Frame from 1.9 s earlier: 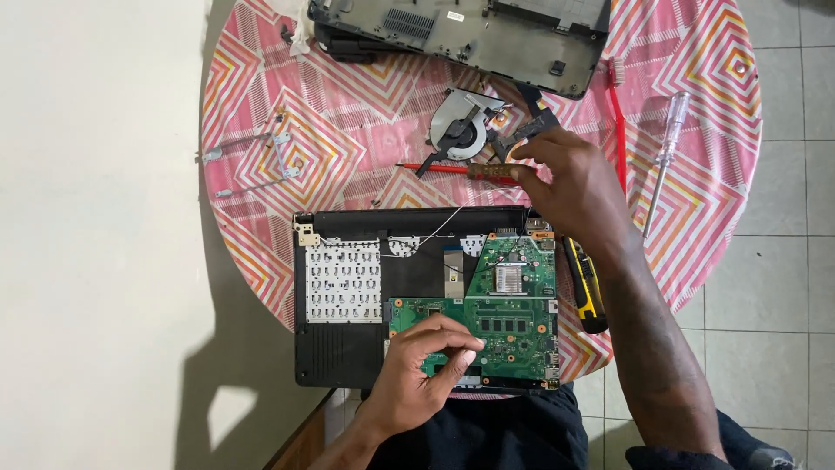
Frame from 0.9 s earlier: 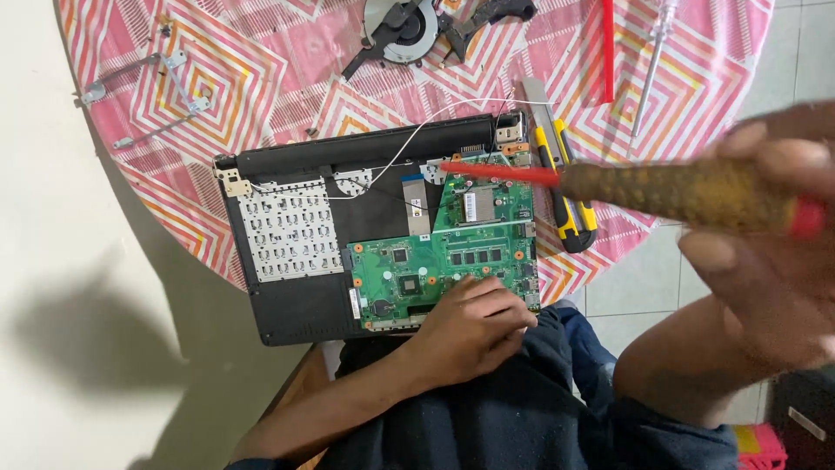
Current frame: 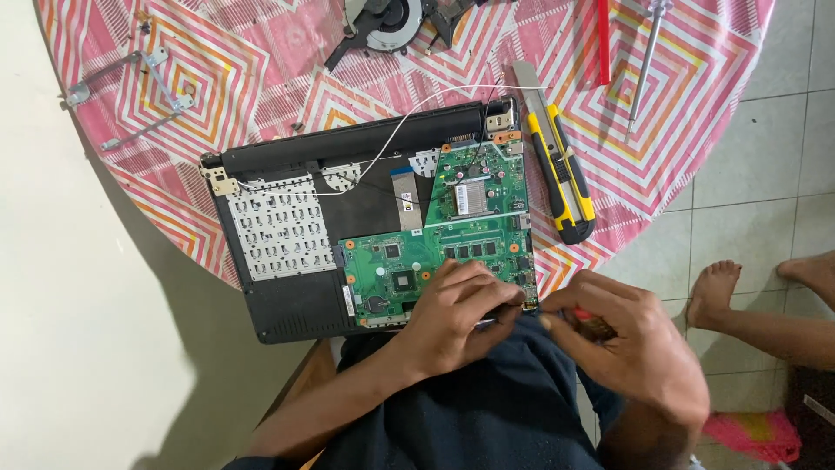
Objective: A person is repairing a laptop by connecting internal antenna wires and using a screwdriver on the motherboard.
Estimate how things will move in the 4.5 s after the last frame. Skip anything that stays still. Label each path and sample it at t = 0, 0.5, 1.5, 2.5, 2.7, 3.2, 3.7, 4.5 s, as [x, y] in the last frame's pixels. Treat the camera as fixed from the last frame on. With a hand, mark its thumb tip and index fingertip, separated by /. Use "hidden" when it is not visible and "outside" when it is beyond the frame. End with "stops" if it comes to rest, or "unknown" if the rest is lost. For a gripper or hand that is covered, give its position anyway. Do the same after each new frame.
red screwdriver with brown-yellow grip: [586, 317] [577, 315] [558, 298] [618, 243] hidden hidden hidden [667, 223]
left hand: [519, 309]/[522, 297] [522, 314]/[527, 304] [509, 298]/[505, 285] [228, 182]/[244, 167] [89, 84]/[90, 69] [117, 23]/[120, 14] [119, 16]/[122, 12] [152, 90]/[156, 88]
right hand: [547, 321]/[547, 315] [529, 320]/[532, 315] [522, 298]/[518, 292] [579, 222]/[586, 215] [633, 182]/[638, 182] [634, 169]/[634, 175] [635, 170]/[636, 173] [639, 196]/[643, 190]

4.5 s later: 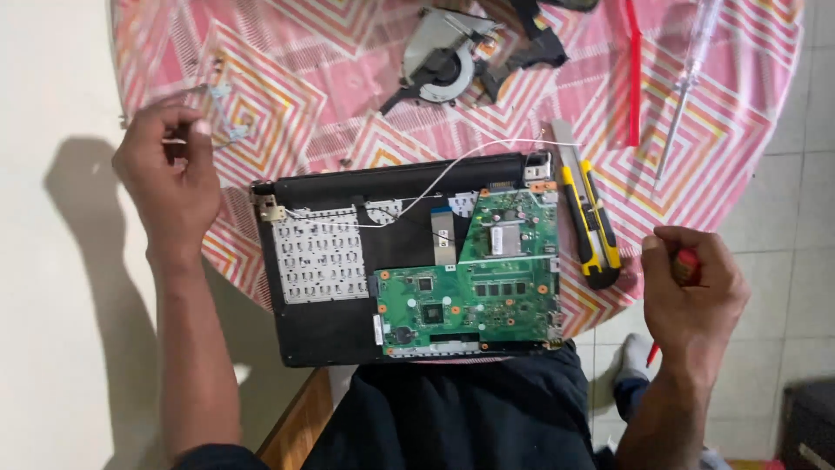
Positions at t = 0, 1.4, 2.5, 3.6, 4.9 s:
red screwdriver with brown-yellow grip: [684, 268] [671, 414] [621, 386] [598, 395] [589, 413]
left hand: [208, 121]/[212, 120] [551, 337]/[538, 338] [545, 342]/[540, 334] stops
right hand: [657, 240]/[661, 235] [713, 442]/[714, 427] [671, 440]/[693, 448] [636, 459]/[639, 453] outside/[622, 441]

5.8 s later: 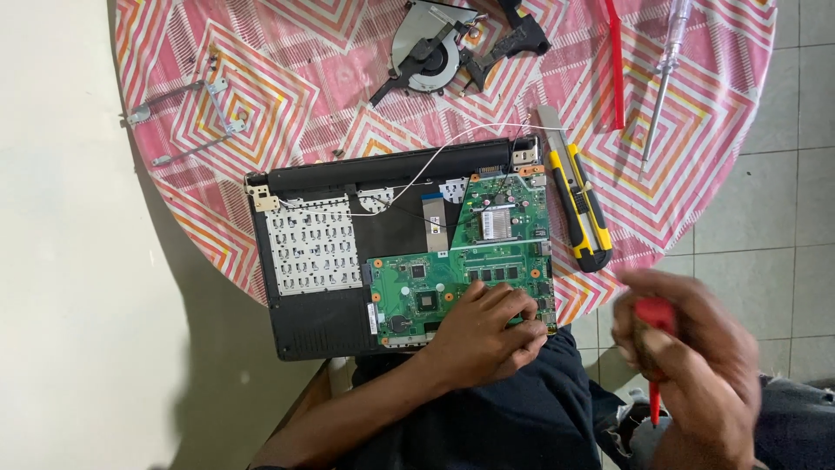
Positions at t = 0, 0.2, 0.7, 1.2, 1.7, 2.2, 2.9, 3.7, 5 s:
red screwdriver with brown-yellow grip: [654, 326] [591, 305] [598, 298] [590, 310] [669, 373] [624, 378] [612, 372] [606, 371] [591, 390]
right hand: [648, 341]/[620, 290] [572, 304]/[549, 259] [579, 304]/[554, 258] [576, 314]/[548, 275] [688, 391]/[697, 342] [656, 422]/[688, 422] [652, 422]/[684, 425] [647, 423]/[683, 430] [624, 467]/[623, 422]

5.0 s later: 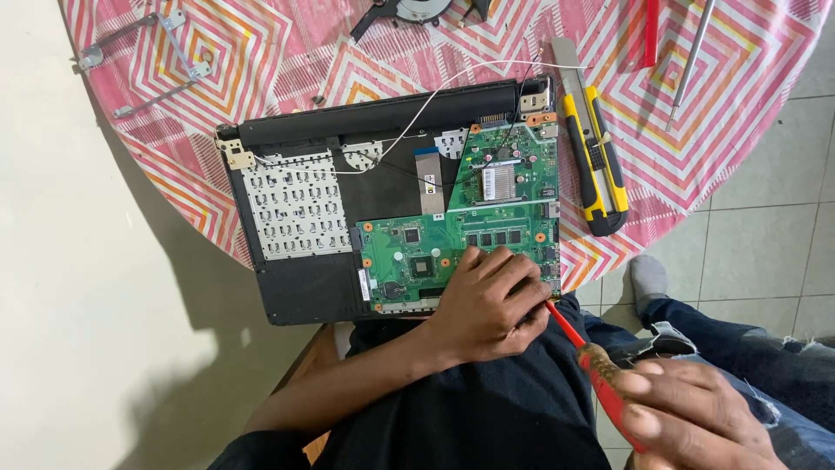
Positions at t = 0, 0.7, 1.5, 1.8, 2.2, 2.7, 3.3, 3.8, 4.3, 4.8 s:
red screwdriver with brown-yellow grip: [599, 368] [583, 375] [588, 380] [580, 377] [587, 377] [593, 374] [587, 373] [597, 374] [586, 375] [589, 373]
right hand: [630, 449]/[632, 404] [599, 450]/[618, 414] [587, 455]/[630, 430] [626, 464]/[604, 418] [594, 459]/[626, 428] [627, 449]/[648, 423] [634, 464]/[620, 421] [585, 445]/[633, 438] [620, 456]/[610, 427] [638, 454]/[623, 402]

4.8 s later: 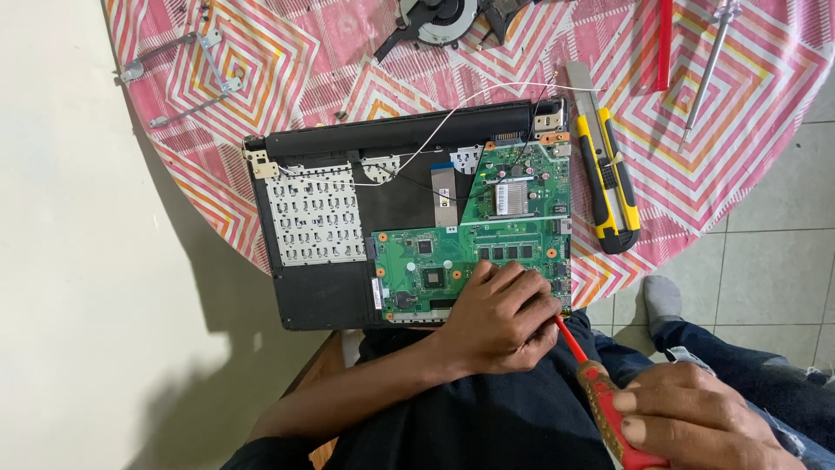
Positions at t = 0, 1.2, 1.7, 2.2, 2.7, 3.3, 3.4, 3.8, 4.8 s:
right hand: outside/[633, 418] [635, 460]/[639, 426] [636, 465]/[636, 420] [619, 457]/[621, 417] [640, 456]/[646, 424] [638, 468]/[620, 423] [637, 457]/[617, 423] outside/[647, 420] outside/[673, 460]

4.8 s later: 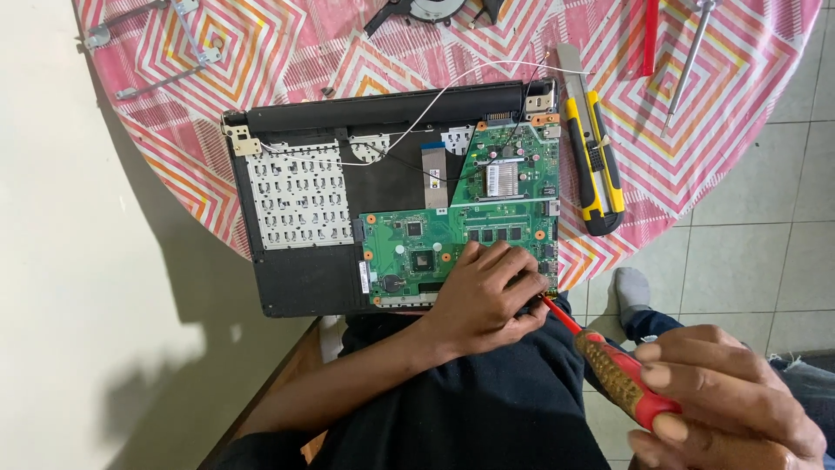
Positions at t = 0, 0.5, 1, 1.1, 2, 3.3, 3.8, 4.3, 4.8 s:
red screwdriver with brown-yellow grip: [605, 360] [595, 362] [598, 363] [597, 360] [589, 352] [593, 359] [596, 346] [601, 359] [591, 354]
left hand: [542, 294]/[536, 286] [541, 295]/[533, 285] [539, 293]/[535, 284] [542, 295]/[538, 285] [544, 301]/[549, 292] [547, 327]/[588, 324] [566, 327]/[589, 315] [564, 325]/[579, 324] [543, 332]/[588, 322]
right hand: [619, 437]/[665, 420] [610, 436]/[654, 422] [600, 437]/[648, 418] [587, 443]/[645, 414] [615, 435]/[617, 375] [599, 448]/[631, 392] [604, 423]/[606, 382] [582, 416]/[618, 382] [601, 437]/[622, 372]

